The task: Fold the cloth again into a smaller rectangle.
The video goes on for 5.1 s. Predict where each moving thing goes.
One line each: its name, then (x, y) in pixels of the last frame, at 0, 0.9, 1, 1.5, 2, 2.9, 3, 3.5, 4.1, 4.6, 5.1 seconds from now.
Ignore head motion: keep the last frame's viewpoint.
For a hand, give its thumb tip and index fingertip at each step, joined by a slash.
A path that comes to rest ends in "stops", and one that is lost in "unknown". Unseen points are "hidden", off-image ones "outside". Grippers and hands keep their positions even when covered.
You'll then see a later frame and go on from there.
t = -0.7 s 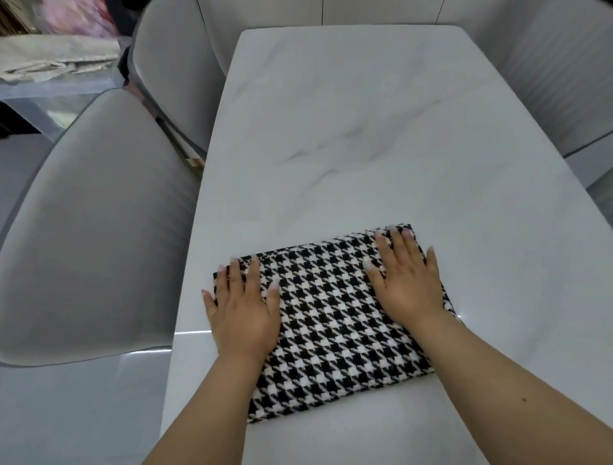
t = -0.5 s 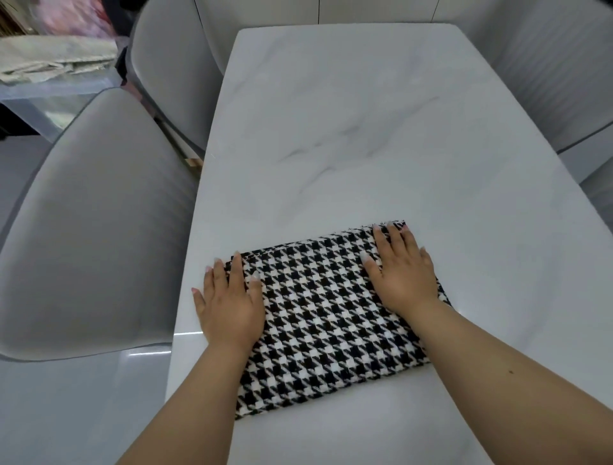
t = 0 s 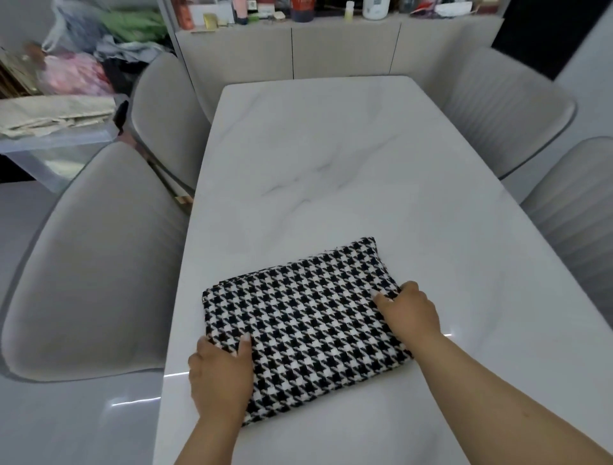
black and white houndstooth cloth: (306, 328) (342, 358) (354, 358) (502, 394) outside outside outside outside outside outside (593, 9)
left hand: (246, 336)/(206, 345) (283, 329)/(273, 344) (298, 328)/(286, 340) (442, 341)/(412, 341) outside outside outside outside outside outside outside/(562, 2)
right hand: (376, 292)/(402, 292) (411, 318)/(420, 315) (422, 320)/(430, 316) (582, 358)/(580, 350) outside outside outside outside outside outside outside

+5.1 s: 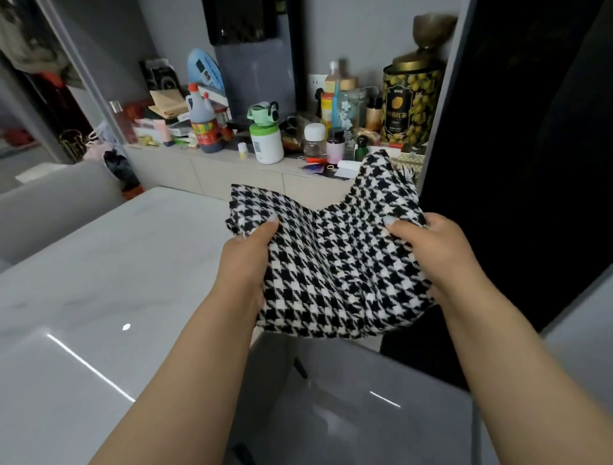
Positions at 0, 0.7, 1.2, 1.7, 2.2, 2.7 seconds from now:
black and white houndstooth cloth: (330, 262) (255, 193) (245, 218) (247, 221) (246, 226) (249, 226)
left hand: (282, 218)/(281, 232) (214, 160)/(213, 168) (217, 185)/(201, 197) (218, 188)/(205, 192) (245, 228)/(228, 223) (249, 226)/(232, 219)
right hand: (381, 222)/(388, 221) (286, 165)/(290, 170) (274, 219)/(276, 217) (271, 224)/(277, 231) (265, 230)/(271, 214) (267, 234)/(275, 216)

